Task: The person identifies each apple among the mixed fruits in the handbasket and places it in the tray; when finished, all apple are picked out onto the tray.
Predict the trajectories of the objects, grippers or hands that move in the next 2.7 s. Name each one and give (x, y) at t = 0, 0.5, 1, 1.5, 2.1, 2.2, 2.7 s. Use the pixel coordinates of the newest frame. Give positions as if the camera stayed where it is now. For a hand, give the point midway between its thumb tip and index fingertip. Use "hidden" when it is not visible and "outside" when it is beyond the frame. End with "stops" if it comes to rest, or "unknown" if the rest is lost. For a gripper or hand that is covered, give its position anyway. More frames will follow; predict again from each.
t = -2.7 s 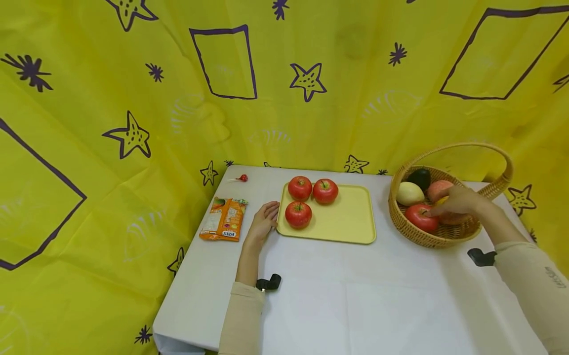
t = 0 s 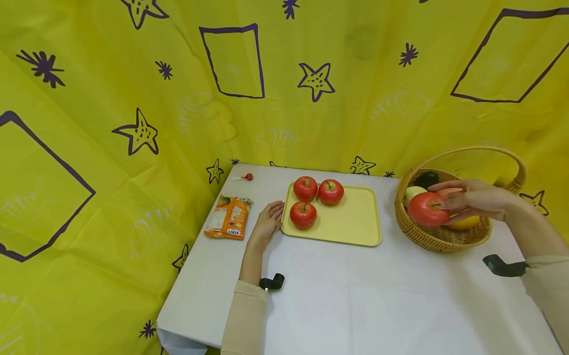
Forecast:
red apple: (428, 209) (413, 212) (386, 209) (365, 208) (353, 209) (351, 210) hidden
right hand: (440, 200) (423, 202) (397, 200) (375, 199) (362, 199) (361, 201) unknown

